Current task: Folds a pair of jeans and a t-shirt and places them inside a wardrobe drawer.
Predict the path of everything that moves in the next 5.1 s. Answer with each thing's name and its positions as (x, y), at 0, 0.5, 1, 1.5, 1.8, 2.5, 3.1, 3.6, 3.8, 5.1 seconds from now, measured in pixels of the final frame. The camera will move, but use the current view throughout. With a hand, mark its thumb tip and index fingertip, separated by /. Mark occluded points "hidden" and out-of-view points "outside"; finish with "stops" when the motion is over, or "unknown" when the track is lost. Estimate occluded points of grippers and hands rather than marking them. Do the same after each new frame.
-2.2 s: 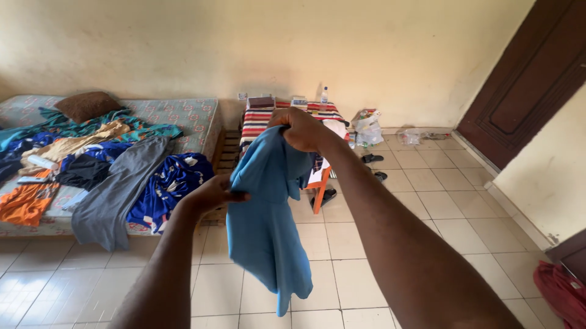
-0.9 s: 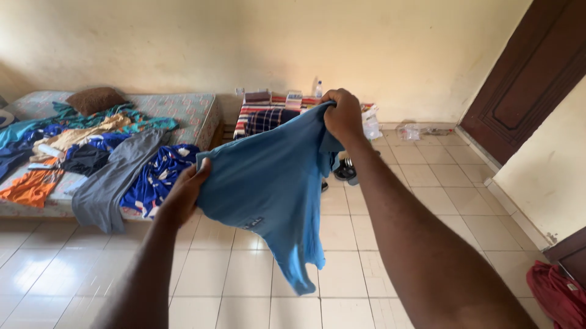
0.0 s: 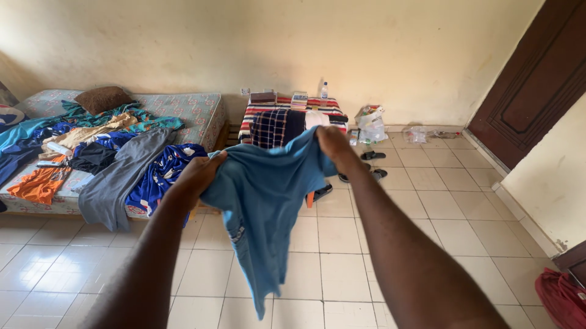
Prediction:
light blue t-shirt: (263, 196) (221, 200) (217, 171) (221, 168) (221, 201) (240, 202) (234, 162) (253, 178) (260, 184) (242, 200)
left hand: (224, 153)/(228, 174) (214, 123)/(223, 129) (166, 112)/(172, 111) (216, 181)/(226, 171) (214, 159)/(224, 155) (201, 150)/(209, 156) (204, 138)/(238, 149) (243, 156)/(239, 152) (249, 151)/(253, 161) (214, 187)/(213, 189)
right hand: (320, 130)/(320, 144) (223, 161)/(228, 130) (216, 129)/(220, 115) (228, 100)/(233, 89) (269, 133)/(275, 117) (234, 178)/(241, 169) (244, 120)/(238, 127) (262, 151)/(274, 146) (257, 151)/(274, 161) (254, 175)/(248, 183)

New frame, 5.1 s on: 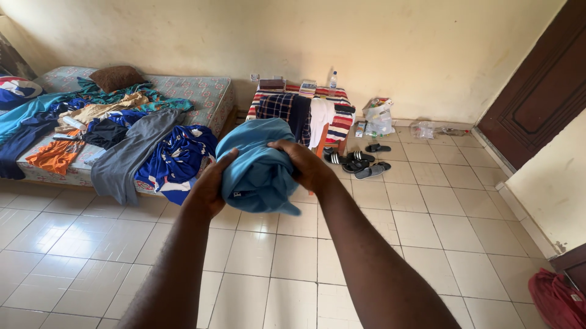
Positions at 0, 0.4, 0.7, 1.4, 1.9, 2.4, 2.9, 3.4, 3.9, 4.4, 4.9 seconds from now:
light blue t-shirt: (257, 165) (246, 168) (243, 169) (236, 169) (234, 168) (233, 169) (231, 169) (253, 172) (333, 193) outside hidden
left hand: (234, 150)/(231, 155) (227, 154)/(223, 152) (224, 156)/(221, 154) (216, 156)/(213, 153) (216, 156)/(212, 152) (213, 156)/(212, 153) (213, 156)/(207, 154) (234, 158)/(233, 155) (317, 176)/(319, 165) outside unknown
right hand: (271, 141)/(264, 150) (263, 150)/(269, 150) (259, 152)/(267, 152) (252, 152)/(257, 152) (250, 150)/(257, 150) (249, 152)/(259, 151) (249, 152)/(256, 154) (290, 152)/(284, 166) (405, 215)/(389, 217) outside unknown

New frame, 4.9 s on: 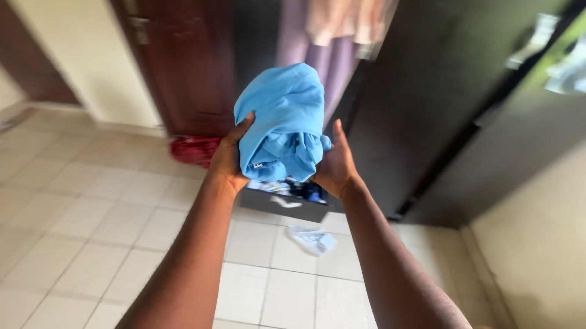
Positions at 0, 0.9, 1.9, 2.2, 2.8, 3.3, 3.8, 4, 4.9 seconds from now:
light blue t-shirt: (281, 124) outside outside outside outside outside (574, 147) (563, 136) (486, 73)
dark wooden wardrobe door: (435, 101) (435, 101) (427, 63) (420, 105) (420, 60) (353, 87) (314, 69) stops
left hand: (249, 114)/(272, 115) (534, 130)/(513, 124) (571, 43)/(552, 23) (550, 46)/(532, 32) (567, 61)/(562, 66) (457, 89)/(451, 87) (495, 109)/(495, 108) (480, 133)/(459, 138) (463, 76)/(439, 74)
right hand: (340, 119)/(294, 129) outside outside outside outside outside/(568, 133) (568, 142)/(547, 138) (560, 133)/(538, 129) (494, 80)/(498, 66)

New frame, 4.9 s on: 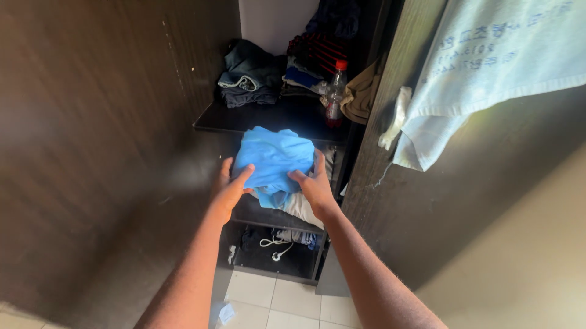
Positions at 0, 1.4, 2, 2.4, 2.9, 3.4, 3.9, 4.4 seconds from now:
light blue t-shirt: (273, 164) (245, 122) (235, 105) (235, 105) (235, 105) (235, 105) (235, 105) hidden
dark wooden wardrobe door: (101, 151) (101, 151) (101, 151) (101, 151) (101, 151) (114, 178) (131, 175) (214, 178)
left hand: (253, 165)/(242, 156) (236, 160)/(232, 138) (220, 210)/(208, 195) (186, 292)/(175, 282) outside outside outside/(32, 194) (227, 172)/(219, 180)
right hand: (289, 173)/(310, 148) (261, 152)/(261, 125) (283, 194)/(280, 168) (261, 232)/(252, 202) (208, 259)/(199, 225) (219, 266)/(216, 233) (279, 235)/(289, 205) (352, 234)/(364, 209)

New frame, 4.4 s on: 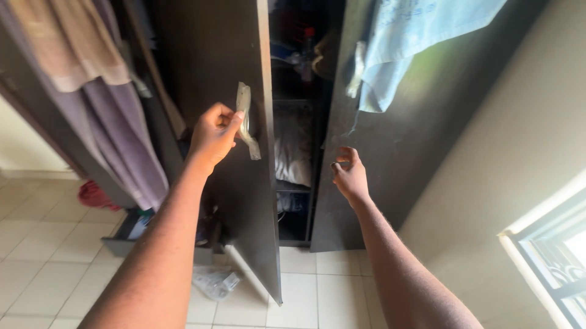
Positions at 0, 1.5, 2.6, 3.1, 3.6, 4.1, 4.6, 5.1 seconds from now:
dark wooden wardrobe door: (224, 137) (296, 101) hidden hidden hidden hidden hidden hidden
left hand: (244, 113)/(238, 122) (122, 254)/(124, 232) unknown
right hand: (334, 164)/(342, 148) (219, 182)/(211, 182) outside outside unknown

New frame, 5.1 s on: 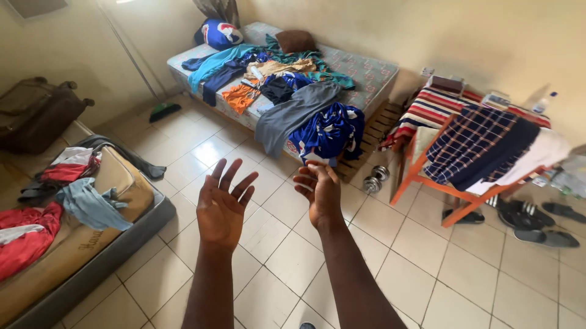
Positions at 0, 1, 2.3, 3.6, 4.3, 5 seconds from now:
left hand: (207, 177)/(226, 160) (208, 95)/(220, 87) (201, 24)/(210, 22) outside/(205, 1) (227, 20)/(234, 25) (239, 42)/(244, 47)
right hand: (314, 166)/(308, 162) (286, 99)/(283, 98) (265, 34)/(261, 33) (263, 26)/(263, 27) (282, 50)/(282, 52) (292, 93)/(296, 90)

